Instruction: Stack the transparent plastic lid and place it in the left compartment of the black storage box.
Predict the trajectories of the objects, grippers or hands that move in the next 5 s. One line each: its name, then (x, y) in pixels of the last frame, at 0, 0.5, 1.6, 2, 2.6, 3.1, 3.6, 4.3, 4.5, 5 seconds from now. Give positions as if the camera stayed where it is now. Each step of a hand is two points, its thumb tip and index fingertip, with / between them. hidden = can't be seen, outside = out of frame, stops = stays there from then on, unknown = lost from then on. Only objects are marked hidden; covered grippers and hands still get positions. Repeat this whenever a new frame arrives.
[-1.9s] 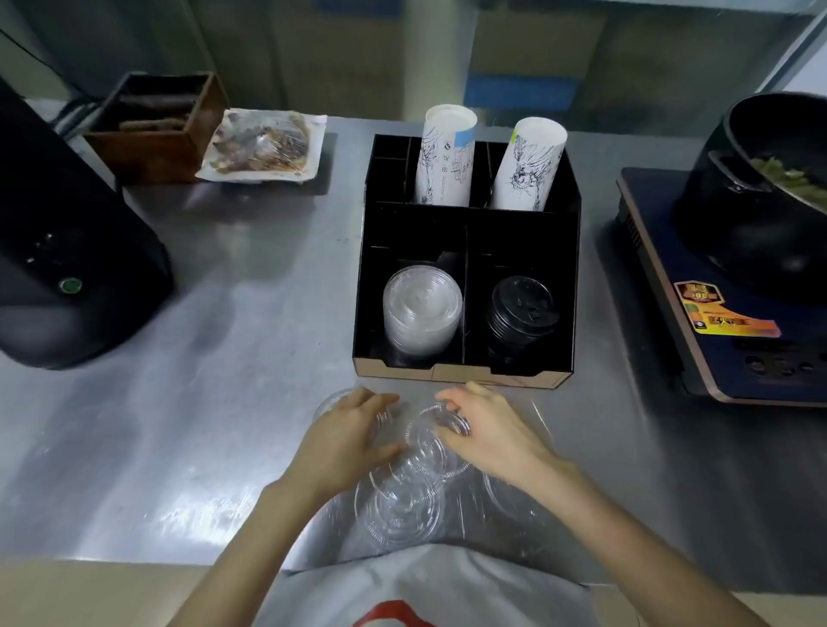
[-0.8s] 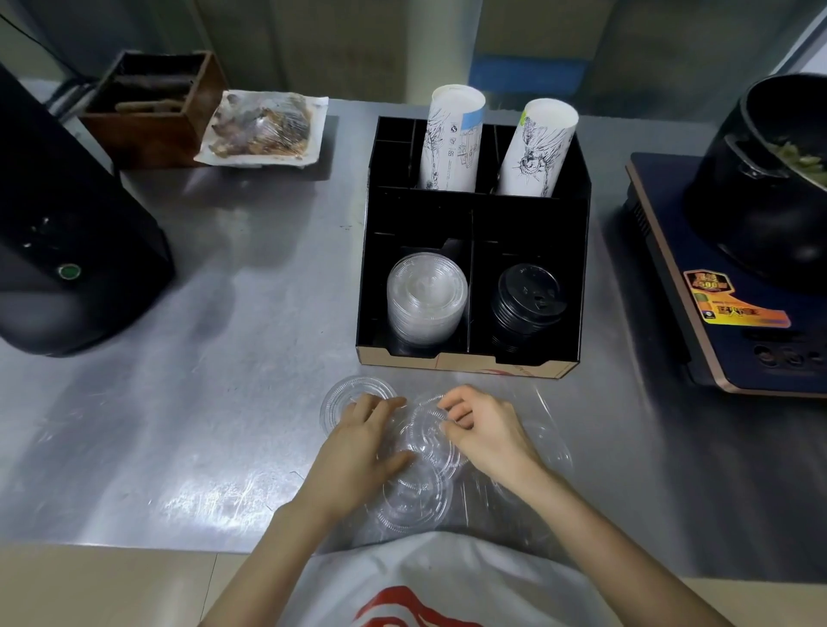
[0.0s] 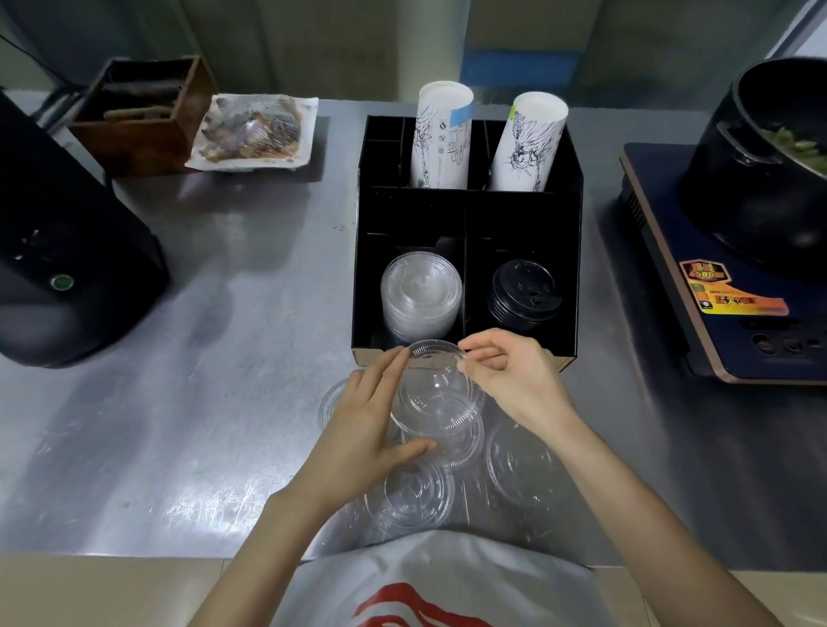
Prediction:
transparent plastic lid: (433, 385) (427, 328) (420, 283) stops
transparent plastic lid: (410, 495) (410, 495) (410, 495) (410, 495) (410, 495) (410, 485) (415, 465) (420, 414) (419, 407) (416, 360)
left hand: (444, 440)/(415, 341) (440, 371)/(403, 293) (432, 318)/(397, 281) (423, 328)/(400, 283) (414, 467)/(395, 426) (408, 471)/(399, 440) (416, 450)/(406, 410) (437, 464)/(401, 373) (429, 451)/(397, 366) (426, 402)/(411, 336)
right hand: (459, 358)/(455, 345) (460, 310)/(450, 286) (442, 292)/(438, 266) (445, 299)/(438, 273) (427, 430)/(419, 399) (422, 450)/(417, 421) (428, 433)/(422, 420) (444, 393)/(442, 372) (448, 388)/(443, 365) (437, 381)/(430, 341)

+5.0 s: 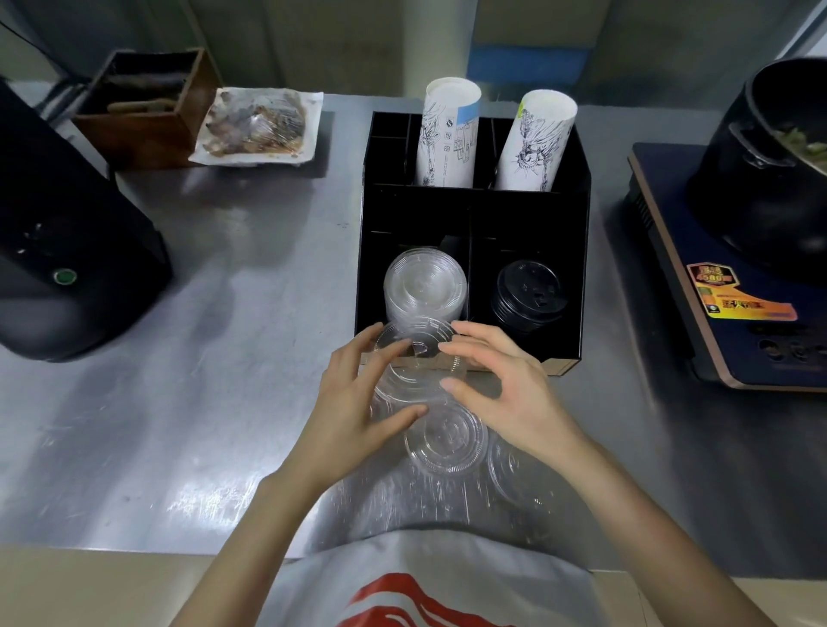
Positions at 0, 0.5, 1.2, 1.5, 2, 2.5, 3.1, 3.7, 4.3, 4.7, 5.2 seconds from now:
transparent plastic lid: (419, 361) (427, 307) (424, 284) (425, 285) (425, 281) (424, 279) (424, 279) (424, 279) (424, 279) hidden hidden
transparent plastic lid: (446, 437) (446, 437) (446, 437) (446, 437) (446, 437) (446, 437) (447, 434) (449, 414) (445, 345) (434, 303) (424, 282)
left hand: (428, 403)/(414, 337) (433, 348)/(419, 290) (432, 312)/(417, 277) (431, 315)/(415, 283) (423, 318)/(413, 282) (440, 425)/(440, 382) (440, 477)/(431, 405) (442, 453)/(436, 386) (445, 381)/(428, 318) (426, 329)/(414, 281) (415, 310)/(405, 272)
right hand: (440, 382)/(433, 342) (446, 344)/(444, 299) (444, 309)/(440, 271) (445, 306)/(440, 270) (446, 309)/(444, 261) (456, 383)/(448, 338) (452, 472)/(443, 408) (462, 456)/(452, 399) (462, 383)/(452, 343) (449, 332)/(438, 300) (437, 311)/(427, 280)

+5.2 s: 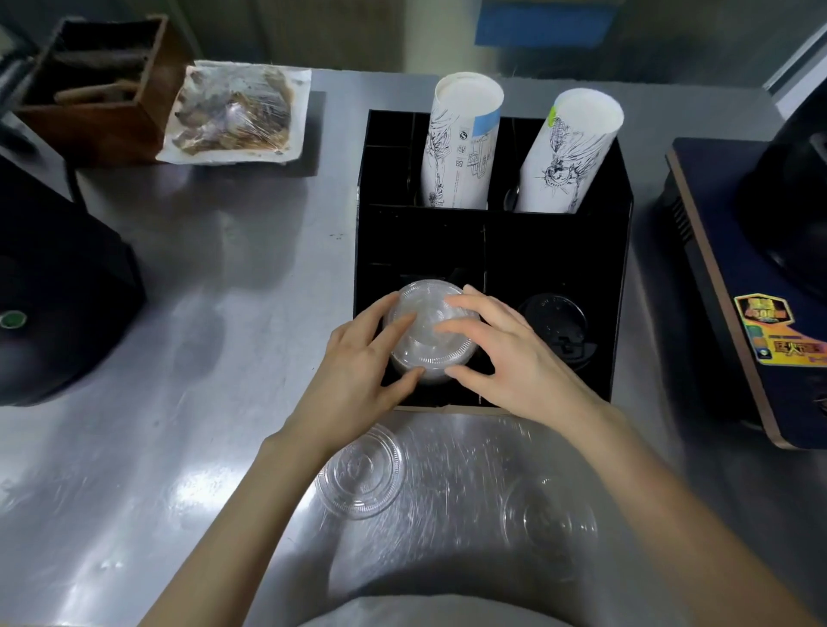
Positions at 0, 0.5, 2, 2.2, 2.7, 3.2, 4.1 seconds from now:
transparent plastic lid: (359, 472) (359, 472) (361, 472) (363, 471) (357, 472) (379, 449) (436, 325)
left hand: (420, 367)/(409, 313) (421, 370)/(408, 319) (338, 478)/(317, 456) (339, 478)/(321, 459) (336, 477)/(320, 445) (340, 450)/(337, 424) (410, 342)/(386, 288)
right hand: (446, 363)/(435, 325) (445, 365)/(432, 324) (396, 473)/(403, 442) (396, 474)/(401, 448) (395, 470)/(398, 446) (423, 447)/(417, 423) (479, 325)/(477, 296)

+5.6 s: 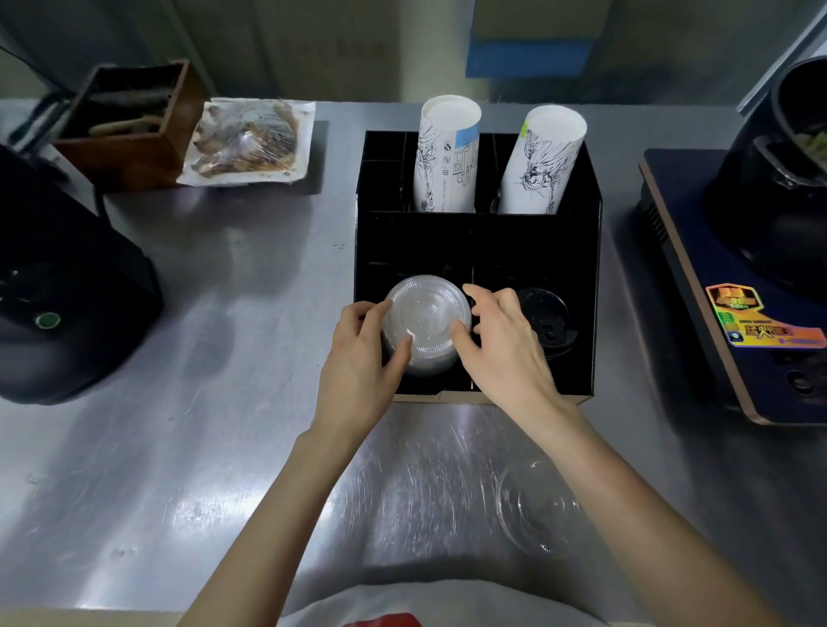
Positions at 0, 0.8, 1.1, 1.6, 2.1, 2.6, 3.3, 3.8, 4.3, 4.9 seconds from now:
transparent plastic lid: (543, 507) (543, 507) (543, 507) (539, 505) (523, 483) (506, 443) (444, 350) (426, 312) stops
left hand: (405, 335)/(388, 300) (510, 481)/(504, 433) (524, 534)/(530, 454) (515, 527)/(530, 459) (504, 513)/(504, 443) (484, 480)/(480, 409) (426, 388)/(412, 328) (410, 346)/(398, 305) (405, 358)/(392, 322) (404, 350)/(392, 308)
right hand: (455, 318)/(466, 279) (542, 459)/(545, 423) (527, 512)/(547, 447) (524, 540)/(538, 458) (512, 524)/(530, 442) (514, 494)/(509, 436) (461, 390)/(453, 339) (441, 348)/(436, 303) (433, 353)/(432, 312) (434, 355)/(433, 307)

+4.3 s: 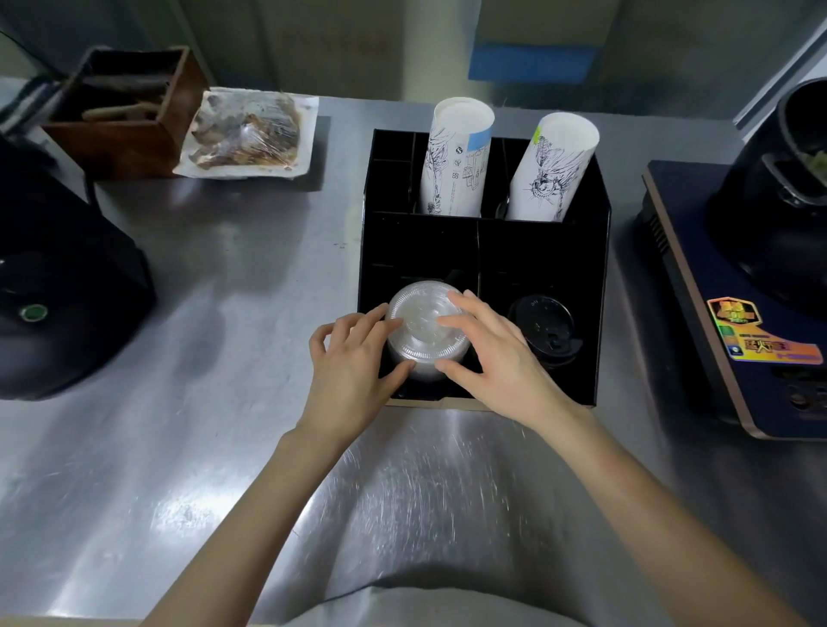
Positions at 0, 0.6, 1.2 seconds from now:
left hand: (409, 363)/(397, 325) (409, 355)/(397, 312) (414, 357)/(404, 301)

